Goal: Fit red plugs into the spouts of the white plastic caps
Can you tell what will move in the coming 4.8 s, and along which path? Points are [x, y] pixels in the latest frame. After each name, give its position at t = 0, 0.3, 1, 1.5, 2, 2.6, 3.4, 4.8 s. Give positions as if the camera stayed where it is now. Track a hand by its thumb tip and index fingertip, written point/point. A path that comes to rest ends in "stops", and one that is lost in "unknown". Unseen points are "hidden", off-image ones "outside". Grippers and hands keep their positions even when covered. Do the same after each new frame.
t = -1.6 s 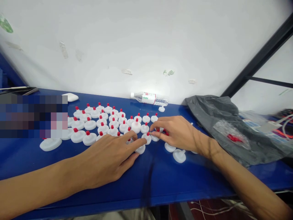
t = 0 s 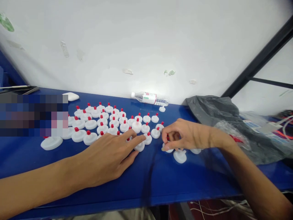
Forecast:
white plastic spout cap: [168, 148] [161, 136] [146, 131] [141, 144] [140, 146] stops
left hand: [134, 149]/[146, 139] [133, 149]/[145, 139] [136, 147]/[144, 127] [139, 148]/[146, 135] [137, 149]/[146, 139] stops
right hand: [162, 148]/[169, 148] [159, 136]/[159, 139] [154, 134]/[153, 132] [151, 144]/[150, 143] [163, 118]/[160, 114] [163, 121]/[159, 117] [158, 117]/[158, 122] [153, 124]/[150, 119]

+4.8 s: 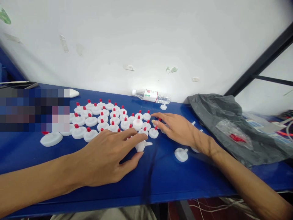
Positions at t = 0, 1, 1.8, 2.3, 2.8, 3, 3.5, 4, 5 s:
small red plug: hidden hidden hidden hidden hidden hidden [170, 138] [169, 137] [149, 134]
white plastic spout cap: hidden hidden hidden hidden [165, 130] [165, 130] [166, 128] [164, 122] hidden
right hand: [155, 122]/[151, 117] [155, 122]/[153, 121] [156, 123]/[154, 121] [156, 123]/[155, 123] [154, 123]/[156, 124] [156, 121]/[156, 123] [170, 133]/[169, 132] [171, 138]/[170, 140] [153, 136]/[151, 134]

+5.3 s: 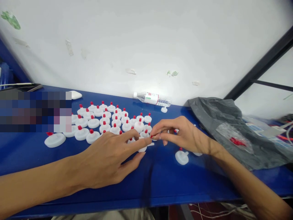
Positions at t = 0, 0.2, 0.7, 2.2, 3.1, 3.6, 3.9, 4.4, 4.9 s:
small red plug: [152, 137] [151, 138] [149, 138] [152, 130] [150, 137] hidden hidden hidden hidden
left hand: [139, 149]/[151, 141] [139, 148]/[152, 139] [140, 154]/[154, 145] [136, 140]/[150, 128] [134, 143]/[149, 135] [133, 143]/[149, 135] [133, 143]/[149, 135] [132, 144]/[154, 134] [134, 144]/[152, 135]
right hand: [155, 138]/[151, 137] [154, 137]/[150, 139] [152, 139]/[150, 137] [156, 132]/[153, 130] [153, 139]/[151, 136] [154, 141]/[152, 136] stops

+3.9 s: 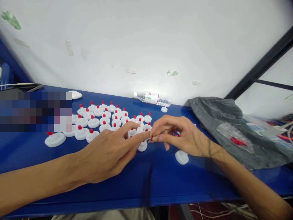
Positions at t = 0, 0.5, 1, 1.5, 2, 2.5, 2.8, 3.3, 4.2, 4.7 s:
right hand: [154, 140]/[153, 136] [154, 142]/[153, 137] [154, 142]/[154, 136] [154, 141]/[153, 136] [154, 142]/[153, 136] [154, 142]/[153, 138] [153, 142]/[152, 138] [152, 142]/[151, 139] [154, 141]/[140, 127] [153, 145]/[143, 134]

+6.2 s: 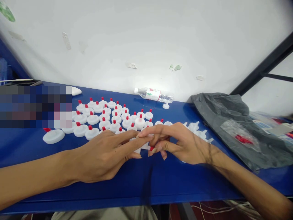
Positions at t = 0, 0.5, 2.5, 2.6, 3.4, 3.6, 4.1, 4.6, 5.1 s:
white plastic spout cap: [142, 147] [143, 147] [142, 141] [142, 140] [140, 139] [140, 137] [145, 139] [141, 146] [140, 150]
small red plug: [152, 149] [152, 149] [152, 140] [151, 140] [149, 134] [152, 136] [148, 147] [143, 154] [141, 158]
left hand: [132, 149]/[151, 136] [133, 151]/[153, 135] [135, 144]/[150, 136] [136, 143]/[149, 135] [139, 140]/[148, 133] [139, 141]/[148, 131] [140, 154]/[154, 129] [141, 152]/[153, 135] [139, 153]/[151, 143]
right hand: [155, 146]/[138, 136] [156, 146]/[137, 136] [153, 139]/[140, 131] [153, 137]/[141, 129] [151, 138]/[151, 142] [151, 138]/[150, 140] [147, 152]/[148, 148] [147, 153]/[146, 152] [148, 156]/[144, 157]

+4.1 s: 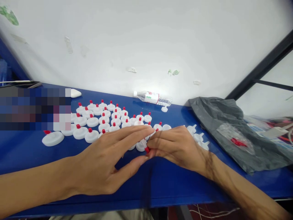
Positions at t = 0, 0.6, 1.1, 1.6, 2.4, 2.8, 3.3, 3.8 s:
white plastic spout cap: [144, 141] [141, 148] [140, 152] [136, 143] hidden hidden [144, 167] [139, 153]
small red plug: [147, 150] [143, 156] [140, 160] [138, 151] [145, 158] hidden hidden hidden
left hand: [140, 156]/[154, 133] [140, 154]/[152, 138] [139, 156]/[151, 146] [137, 152]/[151, 139] [145, 161]/[147, 160] [140, 152]/[146, 152] [144, 166]/[147, 163] [136, 150]/[147, 150]
right hand: [146, 155]/[147, 150] [146, 155]/[145, 155] [147, 158]/[143, 159] [155, 142]/[153, 143] [161, 120]/[159, 120] [160, 124]/[159, 124] stops

